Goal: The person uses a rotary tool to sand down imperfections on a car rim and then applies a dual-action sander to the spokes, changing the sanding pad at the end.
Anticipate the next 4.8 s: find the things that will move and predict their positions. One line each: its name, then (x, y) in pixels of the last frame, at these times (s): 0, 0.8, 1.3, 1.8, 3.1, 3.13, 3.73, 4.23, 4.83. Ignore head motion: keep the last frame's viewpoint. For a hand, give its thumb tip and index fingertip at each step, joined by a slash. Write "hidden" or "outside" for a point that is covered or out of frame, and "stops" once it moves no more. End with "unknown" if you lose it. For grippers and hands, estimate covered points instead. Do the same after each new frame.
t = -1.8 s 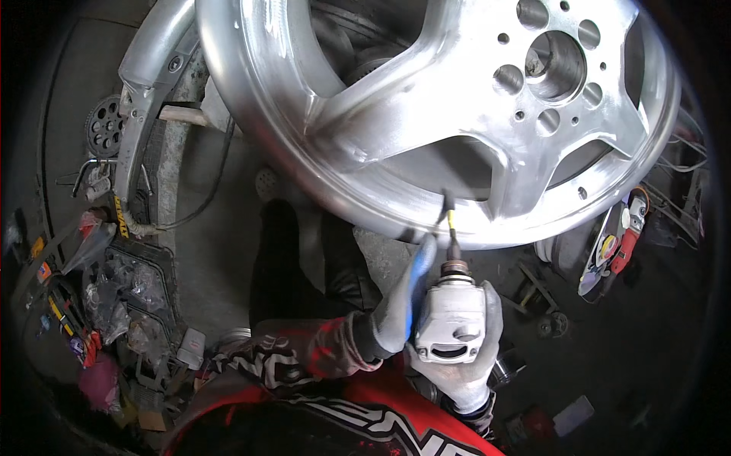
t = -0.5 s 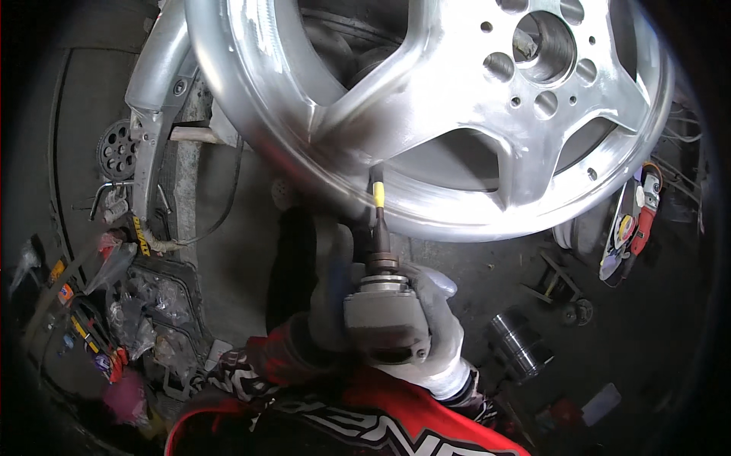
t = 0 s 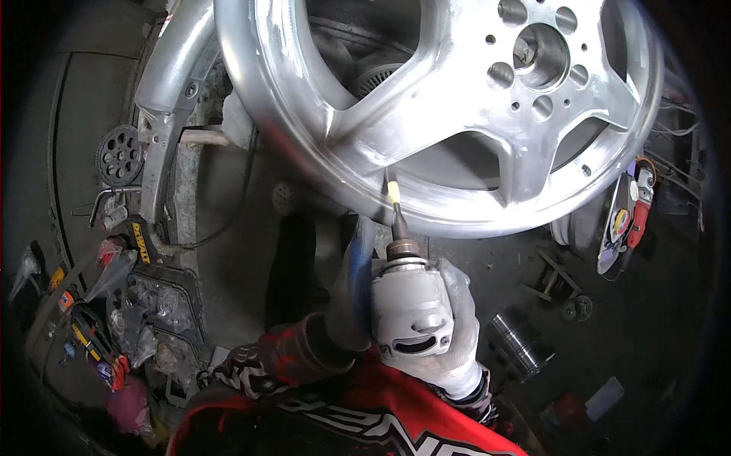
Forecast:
green and silver angle grinder with sanding bit: (409, 302) (389, 302) (364, 305) (312, 298) (280, 304) (279, 300) (301, 275) (272, 297) (272, 301)
left hand: (357, 224)/(432, 239) (334, 216)/(409, 232) (354, 229)/(394, 259) (333, 241)/(375, 284) (277, 208)/(330, 311) (277, 205)/(329, 307) (286, 179)/(350, 292) (259, 194)/(339, 308) (263, 200)/(342, 311)
right hand: (382, 334)/(442, 262) (372, 327)/(427, 263) (359, 328)/(396, 285) (316, 332)/(363, 276) (295, 325)/(322, 279) (296, 323)/(323, 278) (312, 312)/(349, 266) (292, 325)/(310, 283) (292, 330)/(312, 286)

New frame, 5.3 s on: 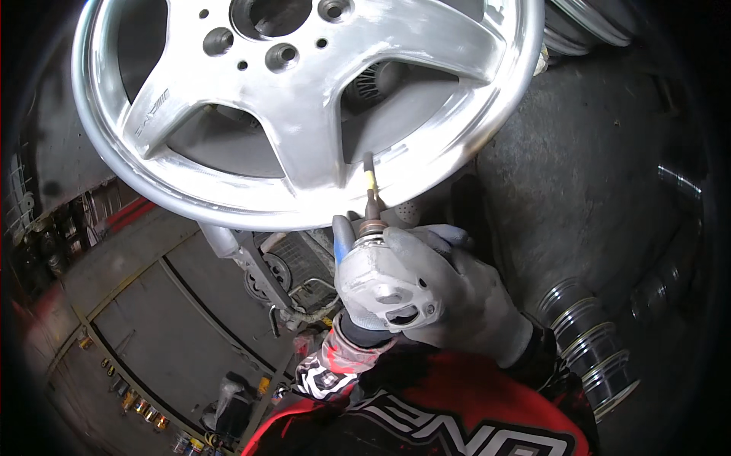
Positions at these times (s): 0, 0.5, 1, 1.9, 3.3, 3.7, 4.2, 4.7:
green and silver angle grinder with sanding bit: (379, 279) (389, 273) (351, 324) (333, 322) (363, 299) (356, 315) (367, 316) (355, 326)
left hand: (320, 218)/(428, 228) (328, 213)/(418, 192) (318, 255)/(403, 299) (300, 270)/(380, 309) (344, 243)/(419, 252) (316, 255)/(411, 290) (321, 253)/(418, 297) (308, 266)/(412, 303)
right hand: (399, 307)/(400, 242) (411, 313)/(411, 236) (396, 319)/(371, 293) (384, 311)/(350, 290) (401, 303)/(379, 275) (391, 316)/(369, 288) (393, 314)/(381, 287) (386, 346)/(363, 294)

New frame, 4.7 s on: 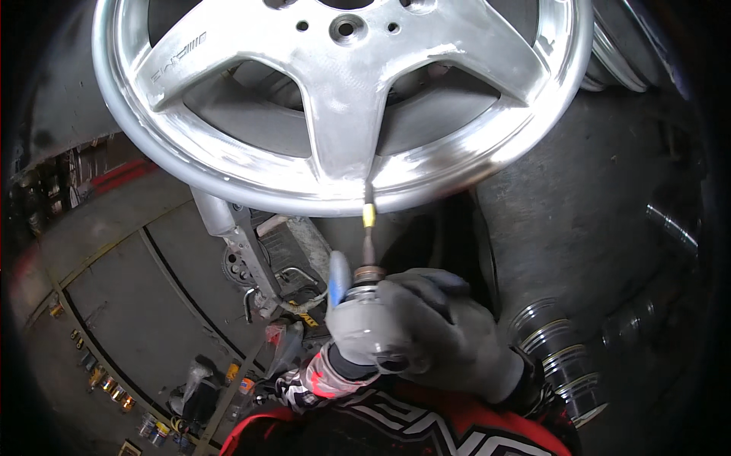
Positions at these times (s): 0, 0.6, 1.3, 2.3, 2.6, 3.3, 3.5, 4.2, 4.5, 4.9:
green and silver angle grinder with sanding bit: (365, 324) (368, 322) (394, 319) (399, 289) (457, 306) (596, 268) (609, 235) (589, 257) (600, 252) (583, 267)
left hand: (315, 255)/(427, 305) (319, 262)/(434, 269) (343, 268)/(444, 255) (343, 224)/(436, 233) (368, 234)/(437, 210) (550, 282)/(556, 253) (596, 224)/(593, 198) (618, 204)/(596, 210) (620, 197)/(611, 203) (606, 210)/(600, 214)
right hand: (395, 347)/(385, 291) (418, 335)/(386, 268) (440, 329)/(402, 274) (405, 324)/(420, 256) (424, 352)/(510, 292) (607, 277)/(608, 232) (610, 242)/(615, 204) (617, 226)/(594, 188) (621, 225)/(602, 188) (608, 236)/(584, 199)

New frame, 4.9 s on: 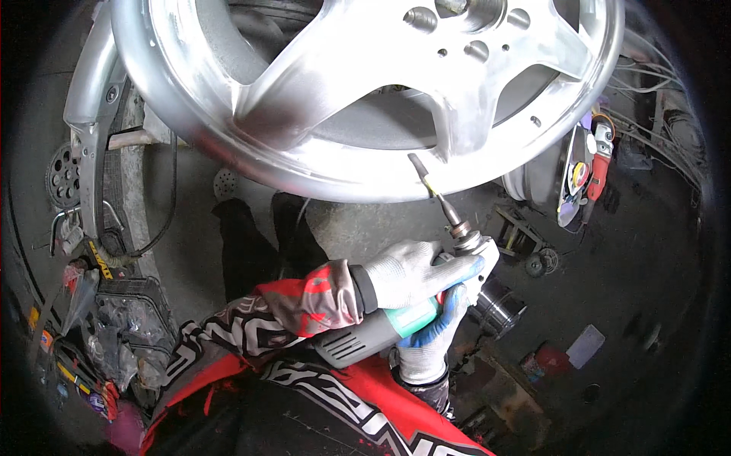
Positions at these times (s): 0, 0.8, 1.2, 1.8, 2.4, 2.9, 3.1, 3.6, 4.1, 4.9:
green and silver angle grinder with sanding bit: (428, 304) (424, 300) (418, 298) (415, 302) (415, 295) (374, 304) (353, 305) (400, 292) (380, 294) (392, 293)
left hand: (468, 269)/(451, 268) (462, 257)/(455, 266) (459, 252)/(464, 265) (457, 253)/(459, 263) (452, 253)/(457, 259) (413, 254)/(427, 258) (387, 257)/(396, 262) (432, 247)/(451, 241) (423, 241)/(442, 242) (437, 252)/(444, 259)
right hand: (462, 288)/(446, 253) (440, 282)/(444, 257) (422, 283)/(467, 258) (435, 284)/(445, 257) (440, 276)/(445, 254) (379, 288)/(414, 258) (359, 292)/(390, 257) (407, 273)/(450, 249) (393, 272)/(428, 247) (418, 275)/(435, 251)

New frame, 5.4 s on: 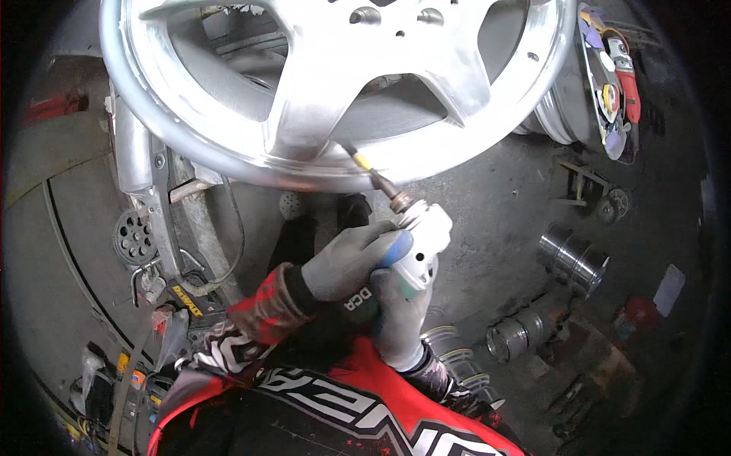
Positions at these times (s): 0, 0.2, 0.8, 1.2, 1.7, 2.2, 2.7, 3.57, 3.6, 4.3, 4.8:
green and silver angle grinder with sanding bit: (388, 277) (396, 278) (394, 275) (391, 281) (412, 269) (454, 264) (498, 243) (402, 269) (407, 266) (505, 233) (410, 249)
left hand: (401, 236)/(414, 235) (414, 235)/(423, 230) (415, 239)/(420, 236) (420, 245)/(425, 237) (424, 237)/(431, 230) (466, 229)/(475, 219) (488, 211)/(495, 187) (392, 243)/(414, 221) (395, 242)/(417, 220) (488, 198)/(503, 186) (395, 221)/(412, 213)
right hand: (372, 273)/(409, 236) (390, 268)/(416, 233) (392, 267)/(414, 237) (408, 265)/(409, 237) (414, 268)/(440, 235) (455, 256)/(480, 223) (483, 242)/(530, 205) (384, 275)/(414, 227) (388, 273)/(418, 227) (484, 244)/(531, 200) (394, 266)/(409, 205)

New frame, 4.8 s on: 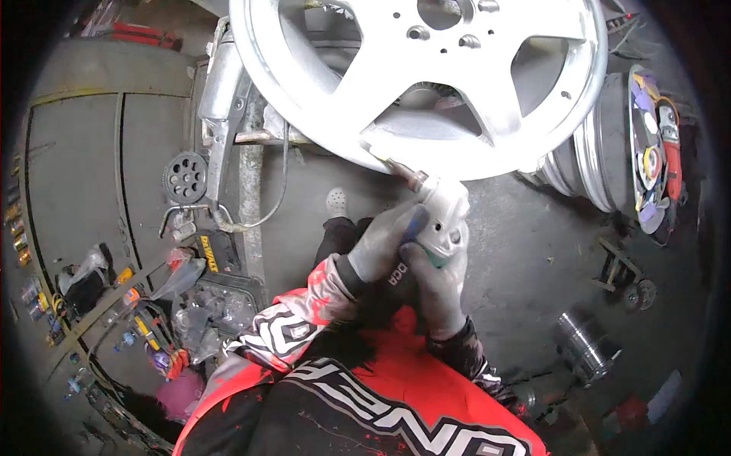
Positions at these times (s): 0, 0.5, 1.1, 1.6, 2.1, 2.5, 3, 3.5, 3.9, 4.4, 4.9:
green and silver angle grinder with sanding bit: (425, 242) (482, 262) (406, 253) (418, 261) (393, 259) (380, 258) (359, 257) stops
left hand: (418, 209)/(437, 213) (488, 231)/(497, 240) (407, 241)/(416, 234) (429, 239)/(439, 243) (406, 234)/(413, 246) (394, 235)/(401, 245) (372, 240)/(377, 242) (372, 220)/(389, 236) (374, 225)/(389, 237) (372, 226)/(386, 237) (379, 231)/(390, 238)
right hand: (405, 250)/(436, 204) (463, 260)/(500, 236) (379, 262)/(417, 234) (402, 258)/(426, 243) (374, 255)/(407, 240) (366, 255)/(390, 238) (341, 249)/(392, 237) (334, 245)/(391, 233) (335, 244)/(395, 236) stops

